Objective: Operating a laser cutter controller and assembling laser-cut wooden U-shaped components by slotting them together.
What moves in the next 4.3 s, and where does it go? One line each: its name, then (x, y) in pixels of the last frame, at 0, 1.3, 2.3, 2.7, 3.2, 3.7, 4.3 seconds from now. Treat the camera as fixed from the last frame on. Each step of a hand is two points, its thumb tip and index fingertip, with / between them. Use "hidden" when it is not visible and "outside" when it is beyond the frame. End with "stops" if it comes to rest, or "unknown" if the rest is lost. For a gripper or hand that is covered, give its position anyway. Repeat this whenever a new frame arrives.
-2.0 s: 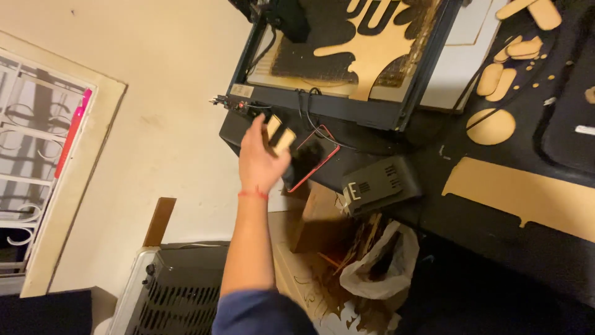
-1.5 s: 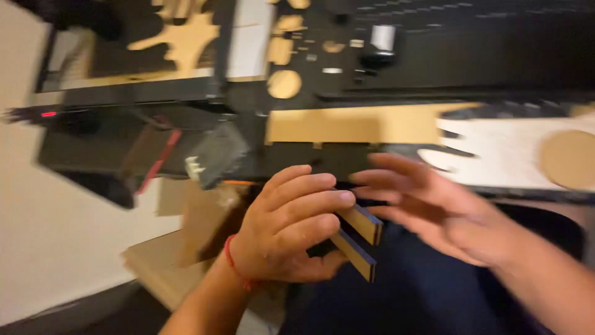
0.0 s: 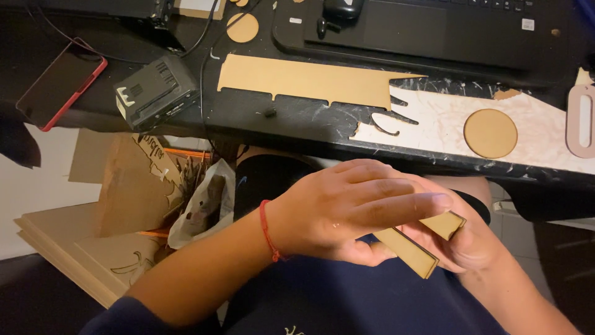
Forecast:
stack of U-shaped wooden cutouts: (411, 233) (410, 234) (410, 225) (405, 226) (403, 218) (403, 212) (407, 229)
left hand: (387, 232)/(438, 204) (401, 239)/(433, 194) (424, 251)/(442, 174) (420, 211)/(427, 196) (416, 204)/(420, 189) (397, 184)/(402, 163) (403, 198)/(414, 182)
right hand: (464, 238)/(361, 180) (459, 233)/(395, 194) (460, 216)/(399, 196) (457, 204)/(378, 188) (437, 206)/(375, 191) (431, 236)/(410, 190) (431, 236)/(411, 211)

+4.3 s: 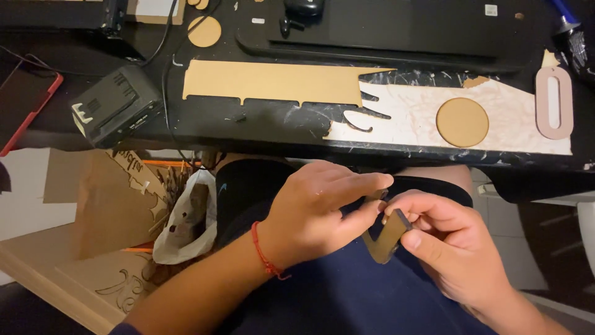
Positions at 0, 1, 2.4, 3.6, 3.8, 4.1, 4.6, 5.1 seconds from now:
stack of U-shaped wooden cutouts: (384, 230) (391, 232) (381, 252) (385, 193) (397, 213) (412, 207) (415, 208) (415, 213)
left hand: (378, 198)/(386, 182) (384, 209)/(393, 199) (398, 280)/(389, 228) (393, 241)/(395, 176) (409, 244)/(410, 193) (432, 229)/(424, 199) (436, 258)/(435, 198) (434, 262)/(432, 224)
right hand: (407, 236)/(388, 210) (381, 289)/(426, 190) (389, 261)/(371, 189) (423, 216)/(401, 162) (396, 261)/(447, 171) (394, 257)/(456, 164) (411, 259)/(469, 160) (423, 267)/(501, 177)

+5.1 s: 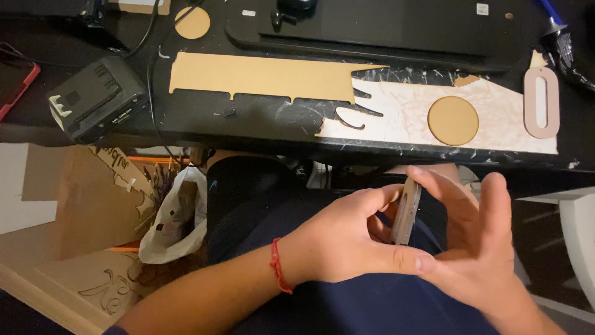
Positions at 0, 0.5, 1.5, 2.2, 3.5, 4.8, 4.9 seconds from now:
stack of U-shaped wooden cutouts: (406, 212) (402, 227) (391, 225) (392, 222) (387, 236) stops
left hand: (425, 263)/(423, 224) (393, 236)/(410, 237) (386, 220)/(399, 238) (393, 251)/(390, 192) (370, 241)/(363, 224) (381, 279)/(382, 185) (381, 280)/(384, 187)
right hand: (413, 267)/(493, 176) (412, 221)/(418, 175) (410, 208)/(411, 183) (393, 203)/(391, 182) (390, 245)/(416, 217) (417, 207)/(418, 195) (419, 211)/(422, 195)

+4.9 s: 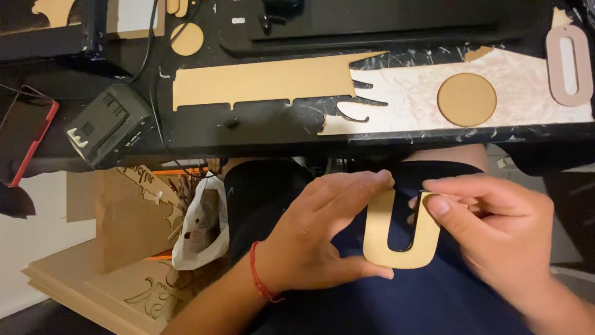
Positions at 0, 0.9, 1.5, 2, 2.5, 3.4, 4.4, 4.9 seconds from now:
stack of U-shaped wooden cutouts: (401, 231) (394, 218) (398, 219) (404, 234) (404, 221) (390, 208) (402, 213) (391, 218)
left hand: (391, 277)/(383, 181) (386, 268)/(374, 172) (389, 270)/(383, 174) (391, 283)/(386, 184) (383, 277)/(374, 155) (394, 250)/(367, 178) (388, 253)/(370, 174) (347, 206)/(374, 189)
right hand: (431, 200)/(433, 182) (417, 245)/(451, 170) (419, 243)/(440, 179) (442, 213)/(437, 191) (452, 237)/(401, 195) (407, 232)/(398, 206) (412, 242)/(410, 222) (409, 240)/(390, 200)

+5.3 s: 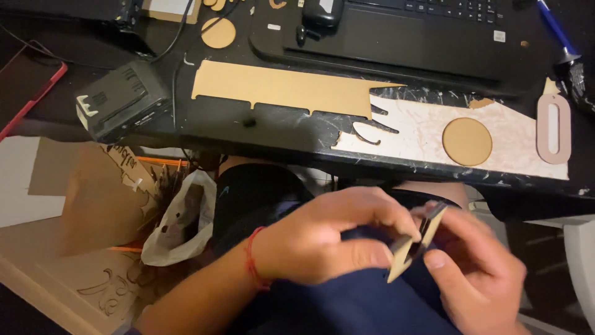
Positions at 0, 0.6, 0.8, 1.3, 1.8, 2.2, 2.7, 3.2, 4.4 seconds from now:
stack of U-shaped wooden cutouts: (416, 242) (419, 238) (420, 239) (426, 232) (422, 243) (413, 256) (408, 250) (408, 250) (395, 240)
left hand: (393, 254)/(407, 237) (415, 280)/(420, 264) (416, 279)/(420, 266) (408, 273)/(422, 262) (404, 277)/(418, 255) (398, 267)/(391, 244) (391, 264)/(395, 259) (394, 264)/(393, 262) (390, 221)/(386, 221)
right hand: (426, 252)/(437, 206) (422, 234)/(446, 214) (422, 236)/(446, 215) (438, 253)/(460, 218) (451, 238)/(449, 222) (437, 266)/(450, 253) (425, 277)/(431, 262) (425, 278)/(432, 263) (416, 233)/(414, 217)

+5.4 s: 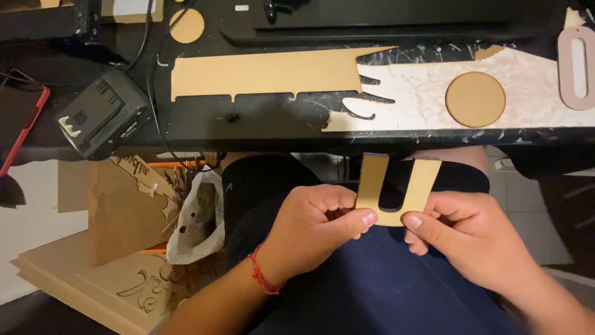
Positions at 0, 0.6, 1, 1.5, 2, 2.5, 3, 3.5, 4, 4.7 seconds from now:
stack of U-shaped wooden cutouts: (396, 194) (396, 192) (400, 194) (403, 196) (391, 189) (401, 185) (403, 184) (406, 185) (409, 186) (412, 186)
left hand: (371, 215)/(359, 233) (373, 219)/(337, 232) (374, 219)/(336, 232) (369, 203)/(371, 206) (363, 196)/(360, 208) (370, 191)/(375, 202) (372, 190)/(374, 202) (374, 190)/(374, 203) (376, 191)/(371, 208) (372, 198)/(367, 217)
right hand: (407, 217)/(412, 244) (410, 216)/(416, 249) (412, 218)/(417, 250) (412, 219)/(419, 253) (437, 212)/(412, 233) (423, 196)/(426, 236) (420, 199)/(425, 238) (418, 207)/(424, 239) (419, 210)/(427, 242) (424, 207)/(432, 248)

